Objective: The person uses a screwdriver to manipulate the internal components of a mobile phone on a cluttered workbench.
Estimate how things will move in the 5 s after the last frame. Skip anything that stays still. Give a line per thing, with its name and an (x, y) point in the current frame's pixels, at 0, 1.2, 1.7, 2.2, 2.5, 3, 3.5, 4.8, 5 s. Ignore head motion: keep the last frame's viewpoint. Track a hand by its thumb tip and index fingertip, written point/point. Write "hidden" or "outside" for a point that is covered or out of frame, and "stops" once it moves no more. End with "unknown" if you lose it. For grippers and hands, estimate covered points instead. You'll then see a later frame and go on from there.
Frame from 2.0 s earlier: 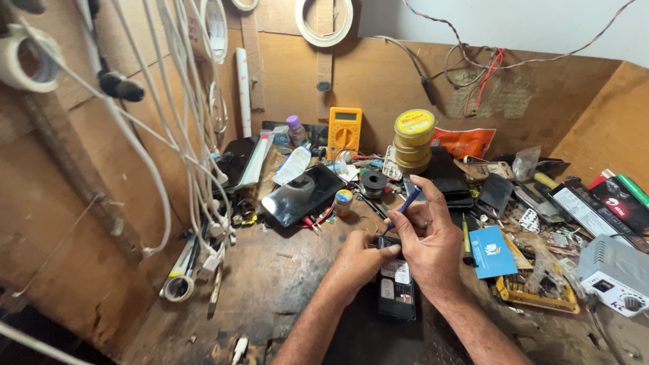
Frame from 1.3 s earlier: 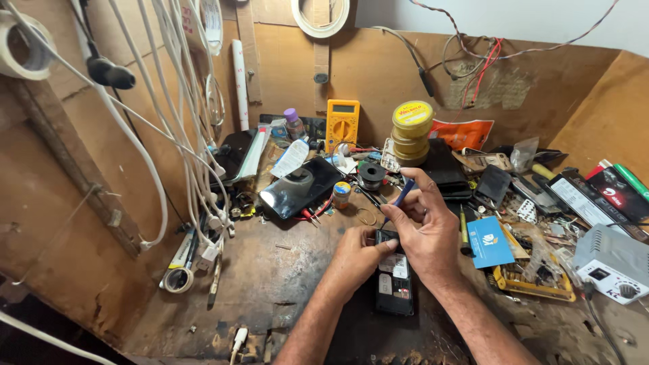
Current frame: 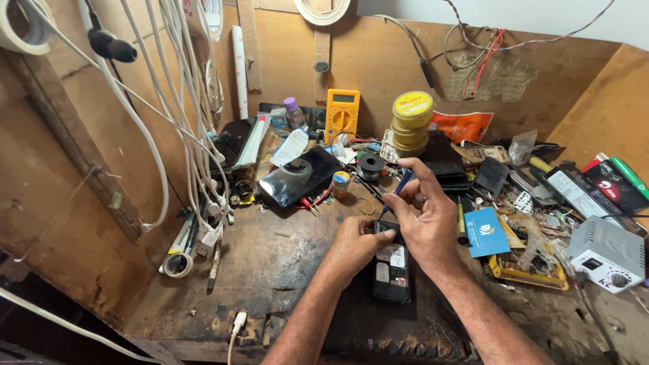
black mobile phone with open back: (391, 263) (390, 264) (392, 264) (391, 265) (393, 261) (394, 260) (396, 241) stops
blue precision screwdriver: (396, 193) (394, 190) (399, 193) (395, 193) (396, 195) (396, 188) (396, 176) stops
left hand: (392, 237)/(387, 239) (394, 236)/(384, 238) (396, 236)/(388, 239) (394, 236)/(391, 237) (393, 235)/(385, 240) (397, 234)/(394, 236) (395, 214)/(394, 217) (395, 218)/(387, 215) (396, 219)/(385, 215)
right hand: (386, 197)/(399, 161) (383, 200)/(396, 161) (388, 189)/(399, 158) (390, 188)/(399, 155) (388, 185)/(400, 156) (390, 184)/(400, 149) (393, 170)/(403, 146) (389, 175)/(402, 142) (396, 169)/(405, 139)

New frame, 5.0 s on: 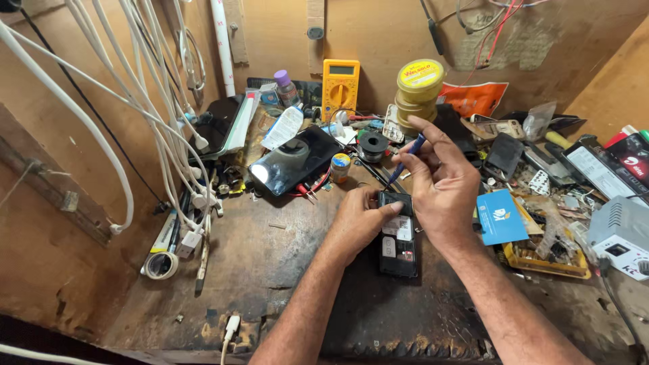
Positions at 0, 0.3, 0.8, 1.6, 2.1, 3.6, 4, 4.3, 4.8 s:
black mobile phone with open back: (398, 235) (397, 235) (396, 236) (395, 234) (380, 203) (407, 198) (385, 210) (378, 219) (358, 223)
blue precision screwdriver: (405, 161) (404, 162) (402, 162) (454, 156) (456, 186) (441, 180) (457, 172) (465, 169) (475, 186)
left hand: (399, 207)/(388, 202) (400, 208)/(388, 205) (399, 207)/(389, 206) (399, 207)/(389, 203) (391, 177)/(391, 170) (401, 210)/(396, 198) (387, 187)/(389, 166) (376, 189)/(382, 178) (354, 194)/(353, 184)
right hand: (402, 153)/(412, 118) (397, 154)/(410, 115) (402, 158)/(409, 119) (450, 160)/(487, 116) (433, 186)/(438, 188) (429, 181)/(442, 179) (447, 175)/(459, 161) (454, 170)/(451, 162) (495, 160)/(473, 166)

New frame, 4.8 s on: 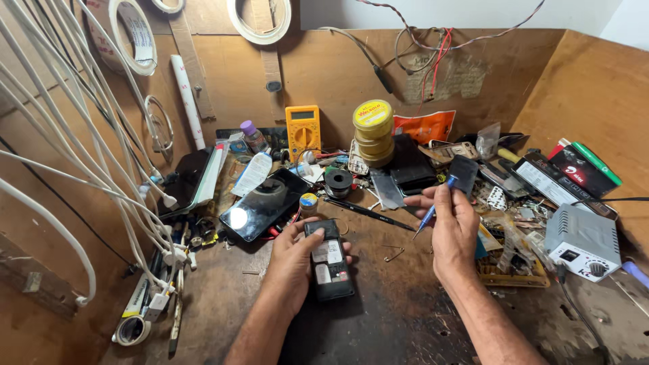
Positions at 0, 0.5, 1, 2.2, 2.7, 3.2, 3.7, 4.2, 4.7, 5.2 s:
black mobile phone with open back: (329, 260) (353, 266) (353, 268) (354, 274) (353, 273) (355, 274) (354, 275) (354, 277) (357, 275) (355, 270)
blue precision screwdriver: (431, 211) (396, 201) (377, 199) (373, 207) (372, 208) (375, 208) (376, 208) (373, 211) (373, 209) (371, 198)
left hand: (320, 232)/(320, 222) (352, 238)/(353, 219) (350, 239)/(351, 219) (350, 246)/(352, 228) (352, 246)/(352, 229) (351, 246)/(353, 228) (352, 247)/(355, 229) (352, 248)/(355, 229) (352, 248)/(355, 231) (348, 237)/(352, 223)
right hand: (443, 185)/(426, 192) (395, 196)/(410, 175) (374, 197)/(388, 167) (361, 215)/(377, 173) (363, 217)/(381, 175) (368, 217)/(383, 174) (367, 217)/(384, 175) (359, 223)/(380, 178) (365, 202)/(374, 171) (369, 194)/(374, 159)

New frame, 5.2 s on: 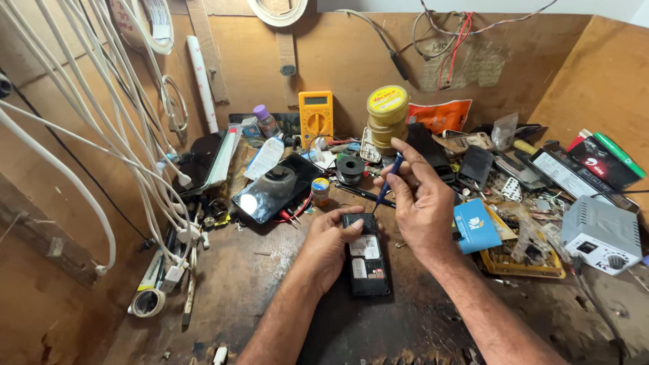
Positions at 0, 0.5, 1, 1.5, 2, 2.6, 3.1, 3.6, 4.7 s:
black mobile phone with open back: (366, 254) (367, 251) (370, 250) (370, 249) (371, 251) (369, 248) (358, 221) (387, 201) (355, 229)
blue precision screwdriver: (387, 181) (385, 177) (386, 181) (384, 176) (387, 182) (418, 182) (425, 193) (423, 195) (420, 182)
left hand: (360, 221)/(364, 208) (360, 218)/(364, 208) (366, 241)/(364, 206) (366, 240)/(366, 206) (367, 241)/(367, 206) (364, 234)/(369, 213) (360, 189)/(370, 204) (393, 210)/(385, 211) (337, 205)/(357, 195)
right hand: (386, 177)/(392, 142) (372, 186)/(388, 150) (381, 179)/(385, 145) (373, 185)/(384, 146) (382, 176)/(388, 142) (415, 181)/(443, 145) (422, 188)/(447, 158) (418, 191)/(440, 163) (420, 176)/(439, 150)

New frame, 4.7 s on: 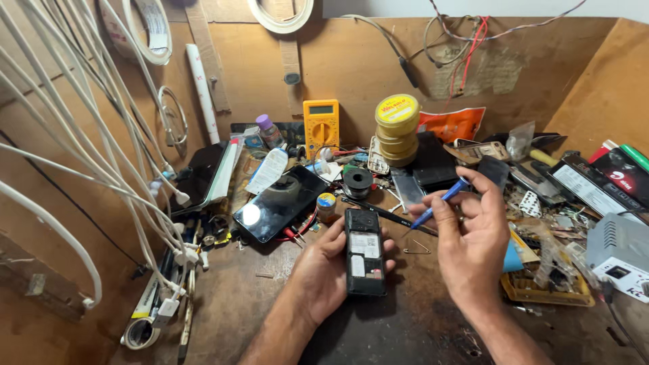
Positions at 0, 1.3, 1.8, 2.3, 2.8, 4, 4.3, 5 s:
blue precision screwdriver: (435, 205) (371, 228) (370, 229) (371, 227) (368, 229) (363, 223) (369, 225) (366, 226)
left hand: (344, 226)/(365, 215) (356, 235)/(372, 208) (359, 234)/(373, 207) (354, 237)/(367, 208) (357, 237)/(370, 209) (352, 236)/(369, 210) (354, 239)/(369, 206) (356, 240)/(368, 206)
right hand: (436, 198)/(457, 170) (369, 229)/(377, 194) (357, 239)/(370, 196) (366, 231)/(374, 193) (355, 234)/(365, 188) (351, 237)/(359, 193) (367, 230)/(369, 187) (366, 226)/(366, 184)

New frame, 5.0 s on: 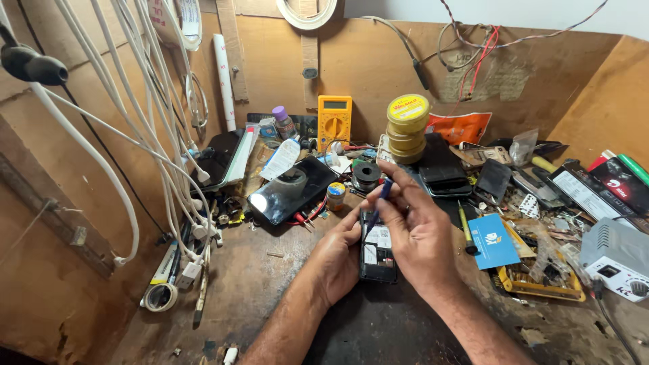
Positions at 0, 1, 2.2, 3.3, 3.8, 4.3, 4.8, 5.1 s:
black mobile phone with open back: (377, 245) (377, 241) (373, 232) (397, 228) (362, 241) (359, 244) stops
blue precision screwdriver: (378, 208) (402, 201) (398, 226) (440, 228) (439, 228) (411, 218) (397, 224) (393, 225)
left hand: (365, 225)/(378, 195) (362, 219)/(380, 201) (365, 220)/(368, 204) (409, 219)/(387, 180) (366, 234)/(369, 220) (366, 236)/(361, 218) stops
right hand: (377, 208)/(380, 169) (406, 194)/(422, 158) (369, 236)/(374, 241) (420, 223)/(417, 235) (435, 222)/(428, 209) (408, 221)/(424, 194) (390, 230)/(410, 192) (386, 229)/(402, 192)

